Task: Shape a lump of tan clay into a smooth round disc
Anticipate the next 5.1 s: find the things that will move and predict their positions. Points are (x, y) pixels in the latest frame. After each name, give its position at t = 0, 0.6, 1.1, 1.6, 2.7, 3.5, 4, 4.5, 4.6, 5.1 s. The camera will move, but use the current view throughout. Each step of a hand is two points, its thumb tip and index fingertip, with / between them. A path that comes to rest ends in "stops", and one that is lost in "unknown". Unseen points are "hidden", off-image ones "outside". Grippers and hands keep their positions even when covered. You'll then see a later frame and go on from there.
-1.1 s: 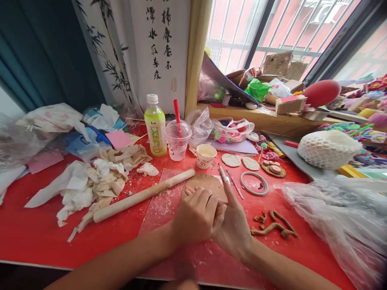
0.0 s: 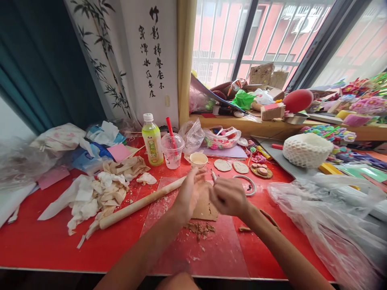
lump of tan clay: hidden (178, 175) (192, 170) (181, 173) (185, 175) (190, 176) (191, 175) (192, 177) stops
small paper cup: (198, 162) (198, 162) (201, 161) hidden (209, 175) stops
left hand: (198, 168)/(208, 170) (177, 161)/(177, 171) (190, 160)/(192, 158) (182, 160)/(183, 169) (184, 167)/(183, 163) (193, 167)/(190, 166) (188, 168)/(191, 165) (190, 170)/(191, 165) (190, 170)/(191, 166) (190, 172)/(191, 169)
right hand: (211, 183)/(219, 197) (213, 159)/(221, 141) (196, 160)/(196, 155) unknown

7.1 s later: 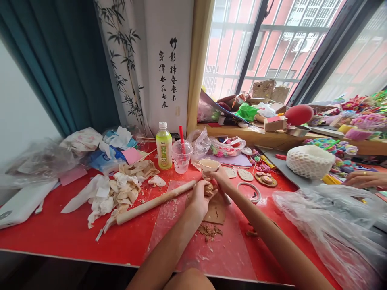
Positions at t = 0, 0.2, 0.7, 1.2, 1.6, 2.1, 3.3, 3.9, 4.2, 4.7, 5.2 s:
lump of tan clay: (209, 189) (209, 189) (213, 188) (211, 193) (209, 196) (217, 192) (209, 196) (211, 193) (212, 192) (213, 194) (214, 197)
white tissue: (123, 135) (123, 135) (123, 135) (123, 135) (123, 135) (123, 135) (154, 150) (213, 200) (194, 189) (203, 210) (184, 175)
left hand: (210, 182)/(208, 182) (211, 179)/(210, 179) (214, 179)/(214, 178) (220, 187)/(215, 174) (199, 191)/(197, 192) (128, 148)/(119, 151) (155, 139)/(157, 133) (217, 201)/(217, 188) (196, 173)/(197, 172) (210, 194)/(215, 189) (185, 166)/(189, 162)

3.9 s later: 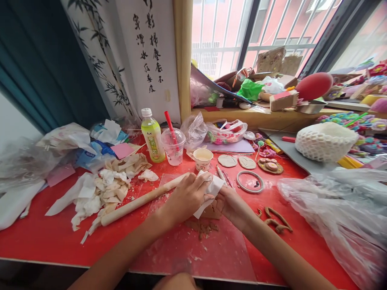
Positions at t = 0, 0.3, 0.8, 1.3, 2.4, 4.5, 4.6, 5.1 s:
lump of tan clay: (205, 187) (206, 186) (206, 189) (207, 192) (215, 183) (223, 180) (221, 181) (214, 184)
white tissue: (209, 193) (187, 183) (197, 205) (174, 169) (197, 196) hidden (202, 186) (199, 197)
left hand: (211, 195)/(212, 180) (185, 166)/(187, 165) (202, 189)/(209, 182) (170, 159)/(175, 154) (191, 186)/(205, 169) unknown
right hand: (209, 183)/(205, 179) (212, 178)/(207, 183) (205, 185)/(199, 183) (210, 177)/(203, 182) (218, 174)/(208, 193) (226, 171)/(201, 177) (225, 172)/(203, 184) (219, 172)/(195, 184)

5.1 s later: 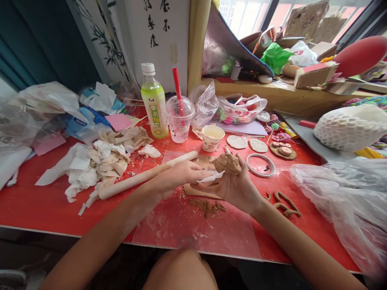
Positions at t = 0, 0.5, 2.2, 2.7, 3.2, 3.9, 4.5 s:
lump of tan clay: (228, 164) (236, 157) (232, 164) (216, 171) (219, 169) (219, 171) (213, 168)
white tissue: (210, 176) (217, 164) (83, 104) (124, 126) stops
left hand: (217, 173)/(223, 179) (210, 169)/(218, 151) (109, 118)/(88, 80) (174, 146)/(176, 123) (218, 175)/(223, 165) (214, 170)/(218, 172) (216, 159)/(212, 168)
right hand: (233, 152)/(207, 162) (240, 149)/(230, 146) (243, 152)/(224, 145) (217, 164)/(207, 165) (223, 163)/(212, 164) (224, 159)/(213, 174) (218, 171)/(204, 181)

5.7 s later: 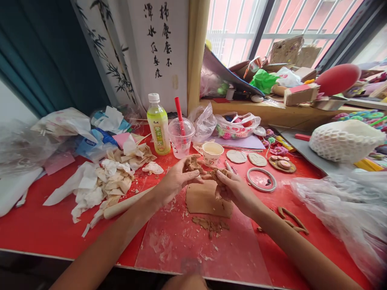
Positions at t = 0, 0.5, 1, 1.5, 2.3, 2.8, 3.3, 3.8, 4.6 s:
lump of tan clay: (198, 168) (205, 180) (213, 179) (212, 195) (210, 186) (213, 183) stops
left hand: (203, 171)/(201, 160) (201, 169)/(197, 174) (213, 188)/(218, 165) (212, 180)/(215, 178) (203, 174)/(204, 182) (199, 168)/(195, 180) (198, 167)/(195, 166) (193, 170)/(199, 169) (203, 174)/(207, 174)
right hand: (216, 171)/(214, 177) (220, 167)/(199, 177) (218, 173)/(205, 175) (206, 191)/(203, 193) (202, 195)/(202, 173) (205, 190)/(203, 182) (207, 185)/(207, 184) (209, 182)/(209, 181) (207, 185)/(208, 182)

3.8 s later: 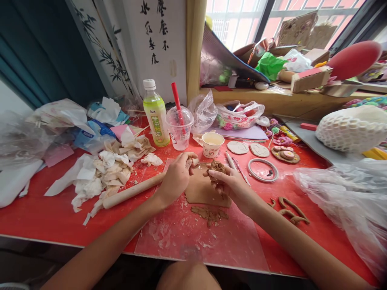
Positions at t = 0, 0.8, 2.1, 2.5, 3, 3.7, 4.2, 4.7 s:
lump of tan clay: (215, 169) (213, 171) (209, 172) (209, 179) (209, 176) (205, 176) (207, 169) (201, 168)
left hand: (192, 160)/(198, 159) (202, 164)/(206, 164) (199, 161)/(200, 149) (208, 171)/(216, 153) (206, 180)/(208, 173) (194, 173)/(201, 172) (214, 177)/(206, 156) (205, 168)/(206, 168)
right hand: (208, 171)/(208, 171) (206, 175)/(207, 172) (204, 180)/(202, 173) (202, 189)/(200, 168) (200, 190)/(206, 157) (201, 189)/(202, 163) (206, 174)/(203, 167) (216, 162)/(202, 168)

